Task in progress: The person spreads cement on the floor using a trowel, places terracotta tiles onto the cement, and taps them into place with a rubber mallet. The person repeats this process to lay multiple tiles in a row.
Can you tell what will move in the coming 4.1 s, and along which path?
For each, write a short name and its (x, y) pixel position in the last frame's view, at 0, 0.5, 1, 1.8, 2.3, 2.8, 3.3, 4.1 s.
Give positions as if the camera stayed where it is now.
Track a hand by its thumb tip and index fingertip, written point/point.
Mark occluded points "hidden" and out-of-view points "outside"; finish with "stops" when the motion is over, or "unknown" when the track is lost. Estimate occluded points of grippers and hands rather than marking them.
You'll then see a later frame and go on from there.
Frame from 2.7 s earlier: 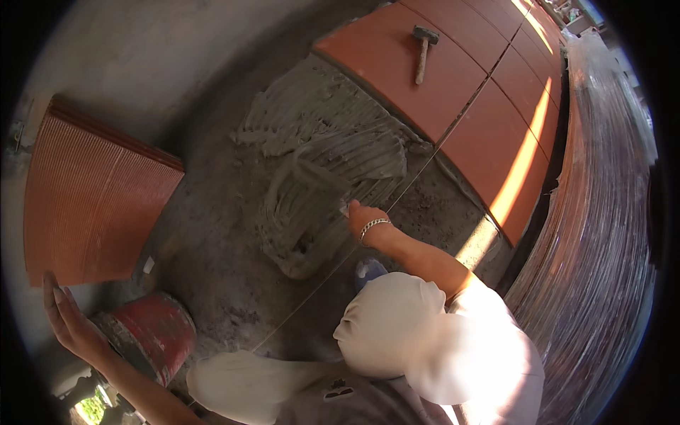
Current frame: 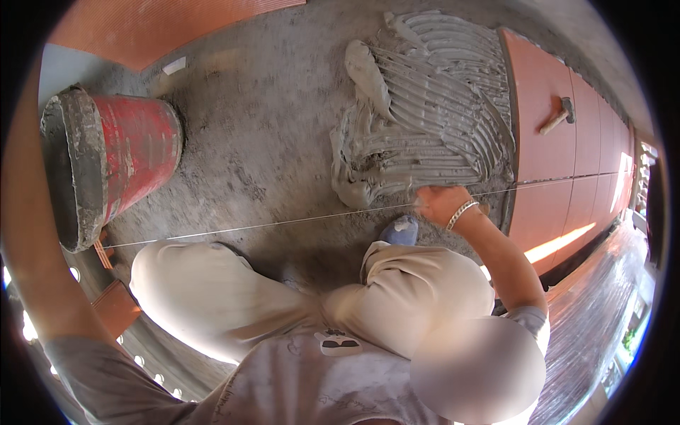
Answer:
metal trowel with wooden handle: (402, 198) (403, 173) (407, 129) (417, 87) (356, 68) (462, 73) (500, 68) (356, 53)
right hand: (419, 210)/(425, 194) (428, 192)/(442, 183) (430, 150)/(443, 142) (403, 110)/(414, 105) (368, 102)/(375, 97) (460, 89)/(466, 90) (490, 83)/(495, 84) (373, 83)/(381, 79)

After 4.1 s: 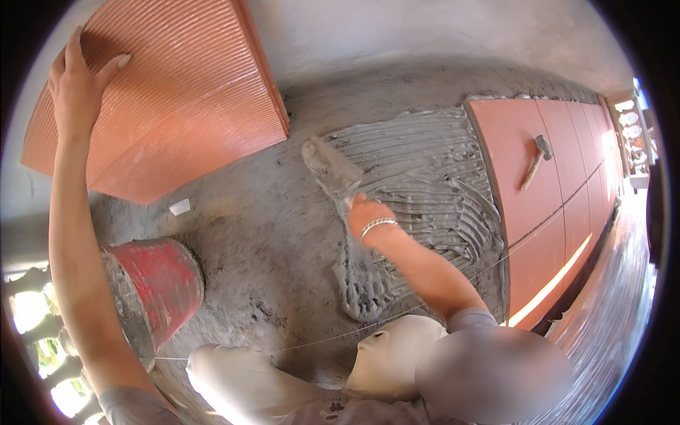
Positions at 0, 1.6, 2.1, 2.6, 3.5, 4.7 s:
metal trowel with wooden handle: (341, 182) (383, 193) (425, 205) (413, 273) (425, 256) (465, 216)
right hand: (361, 209)/(368, 202) (408, 208)/(409, 201) (435, 244)/(438, 239) (401, 313)/(405, 309) (386, 267)/(395, 270) (431, 208)/(435, 207)

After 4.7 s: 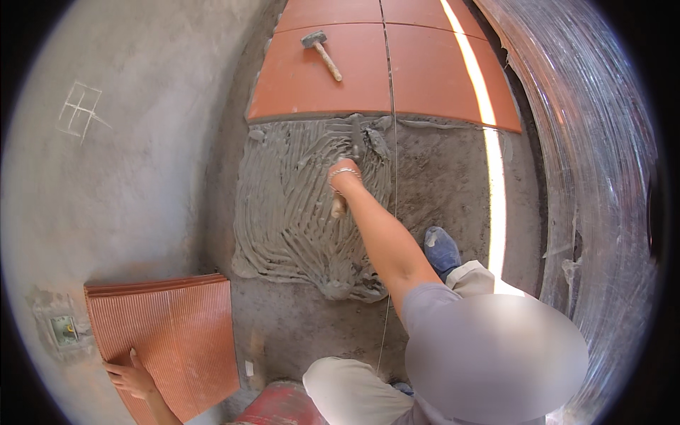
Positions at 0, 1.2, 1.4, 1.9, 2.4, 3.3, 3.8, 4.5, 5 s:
metal trowel with wooden handle: (353, 147) (344, 165) (342, 162) (276, 149) (259, 183) (267, 266) (361, 266) (315, 260) (314, 257)
right hand: (332, 181)/(335, 175) (335, 201)/(347, 188) (337, 194)/(350, 182) (288, 177)/(296, 165) (288, 204)/(291, 195) (311, 247)/(301, 244) (394, 242)/(386, 241) (360, 257)/(356, 248) (358, 259)/(352, 249)

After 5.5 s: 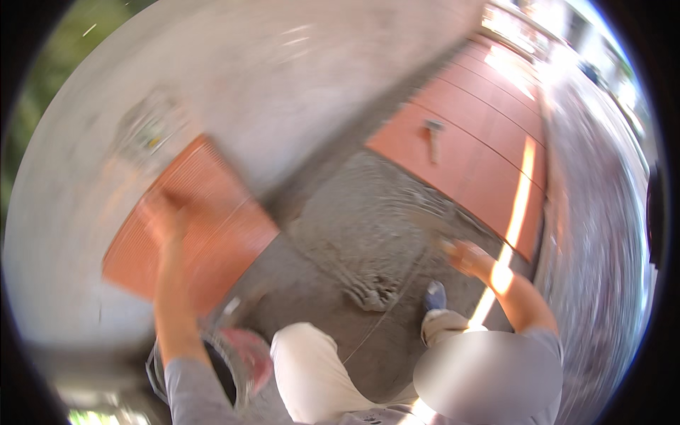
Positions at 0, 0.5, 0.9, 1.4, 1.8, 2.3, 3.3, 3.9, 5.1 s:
metal trowel with wooden handle: (433, 238) (450, 288) (460, 323) (467, 359) hidden hidden hidden hidden hidden
square terracotta tile: (197, 228) (194, 242) (203, 243) (214, 232) (285, 165) (406, 151) (405, 177) (366, 225) (371, 224)
left hand: (178, 210)/(154, 190) (177, 223)/(159, 197) (167, 260)/(153, 249) (180, 230)/(167, 214) (280, 136)/(261, 115) (450, 139)/(434, 120) (307, 234)/(319, 229) (305, 255)/(307, 264) (317, 248)/(322, 255)
right hand: (449, 260)/(451, 256) (469, 301)/(473, 303) (463, 307)/(469, 309) (451, 295)/(455, 297) (324, 109)/(323, 153) (445, 88)/(440, 102) (467, 226)/(461, 215) (423, 233)/(418, 236) (427, 231)/(423, 237)

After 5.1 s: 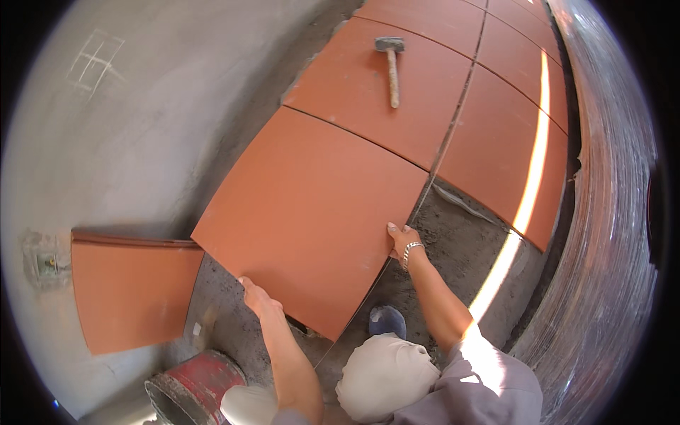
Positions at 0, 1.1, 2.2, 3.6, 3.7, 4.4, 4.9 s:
square terracotta tile: (310, 218) (315, 215) (323, 209) stops
rubber mallet with wooden handle: (392, 65) (392, 65) (392, 65) (392, 65) (392, 65) (407, 60) (373, 192)
left hand: (239, 277)/(254, 274) (253, 273)/(264, 277) unknown
right hand: (388, 222)/(387, 225) (389, 227)/(405, 236) (359, 264)/(365, 217) (383, 151)/(389, 132) (388, 116)/(392, 94) (421, 76)/(423, 84) (383, 261)/(390, 259)

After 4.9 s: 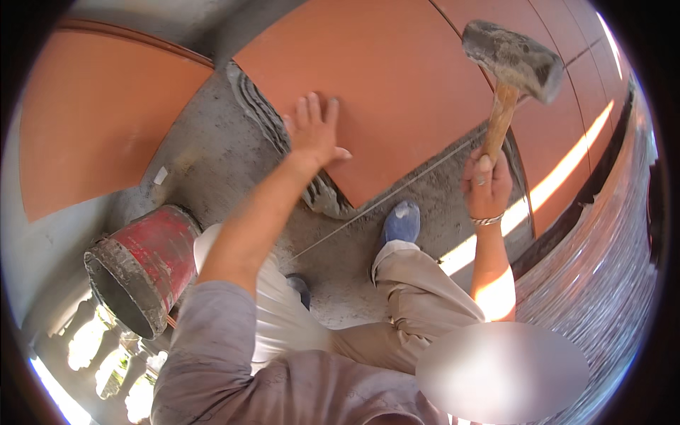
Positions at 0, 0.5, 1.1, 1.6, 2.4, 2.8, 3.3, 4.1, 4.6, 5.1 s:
rubber mallet with wooden handle: (506, 93) (391, 157) (398, 153) (397, 158) (393, 155) (392, 155) (391, 157) (504, 57) (499, 71) (501, 73)
left hand: (343, 154)/(332, 99) (329, 155)/(319, 96) stops
right hand: (481, 158)/(473, 160) (400, 204)/(411, 203) (404, 200)/(414, 204) (401, 200)/(409, 204) (396, 198)/(404, 202) (395, 200)/(404, 203) (389, 208)/(400, 205) (500, 95)/(510, 72) (503, 94)/(502, 103) (492, 117)/(508, 83)

